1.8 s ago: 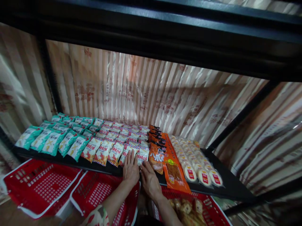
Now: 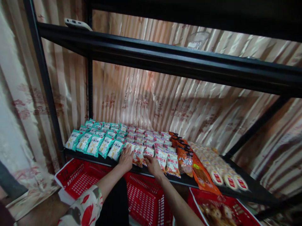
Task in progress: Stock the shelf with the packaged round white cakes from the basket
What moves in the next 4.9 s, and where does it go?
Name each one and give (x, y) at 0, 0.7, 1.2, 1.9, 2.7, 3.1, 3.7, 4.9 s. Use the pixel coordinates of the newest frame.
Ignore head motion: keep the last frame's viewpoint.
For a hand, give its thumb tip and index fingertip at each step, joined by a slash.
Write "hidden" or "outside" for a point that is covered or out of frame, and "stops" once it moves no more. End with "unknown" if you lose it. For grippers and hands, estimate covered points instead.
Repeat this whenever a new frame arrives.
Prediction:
left hand: (130, 160)/(133, 151) (134, 151)/(136, 145) (133, 148)/(135, 143) (132, 143)/(133, 143) (131, 141)/(133, 142) (133, 143)/(134, 141) (134, 157)/(134, 149) (133, 156)/(134, 149)
right hand: (145, 159)/(142, 157) (138, 141)/(134, 140) (132, 137)/(131, 138) (130, 135)/(129, 137) (130, 135)/(129, 136) (131, 136)/(129, 137) (131, 135)/(130, 136) (135, 132)/(134, 132)

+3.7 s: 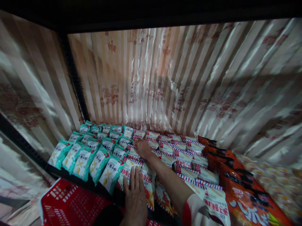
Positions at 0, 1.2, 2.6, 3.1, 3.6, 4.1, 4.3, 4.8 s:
cream snack packet with striped edges: (134, 149) (138, 142) (136, 142) (139, 141) stops
left hand: (139, 188)/(140, 172) (138, 185)/(140, 171) (137, 154)/(140, 151) (135, 137)/(137, 139) stops
right hand: (136, 147)/(134, 147) (143, 140)/(142, 139) (139, 138)/(138, 140) (141, 138)/(140, 137) (145, 135)/(144, 138) (142, 136)/(141, 138) (142, 135)/(142, 137) (158, 136)/(156, 136)

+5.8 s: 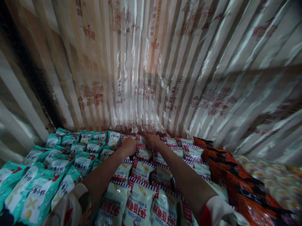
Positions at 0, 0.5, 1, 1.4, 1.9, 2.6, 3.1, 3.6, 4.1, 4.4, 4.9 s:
left hand: (134, 148)/(136, 149) (135, 145)/(137, 147) (135, 144)/(135, 147) (134, 147)/(135, 149) (134, 146)/(135, 148) (138, 167)/(139, 155) (134, 164)/(137, 155) (133, 160)/(136, 160) (131, 159)/(134, 160) (131, 159)/(135, 159) (122, 166)/(128, 164)
right hand: (145, 138)/(143, 136) (143, 139)/(143, 139) (142, 139)/(143, 138) (143, 139)/(143, 140) (143, 148)/(140, 147) (142, 147)/(143, 148) (140, 146)/(141, 147) (140, 146)/(140, 146) (140, 147)/(138, 146) (141, 166)/(138, 164) (143, 164)/(138, 164)

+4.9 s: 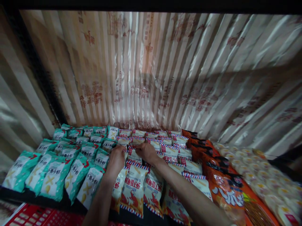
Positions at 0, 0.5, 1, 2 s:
right hand: (139, 150)/(135, 150) (138, 149)/(136, 153) (138, 149)/(135, 151) (129, 149)/(126, 147)

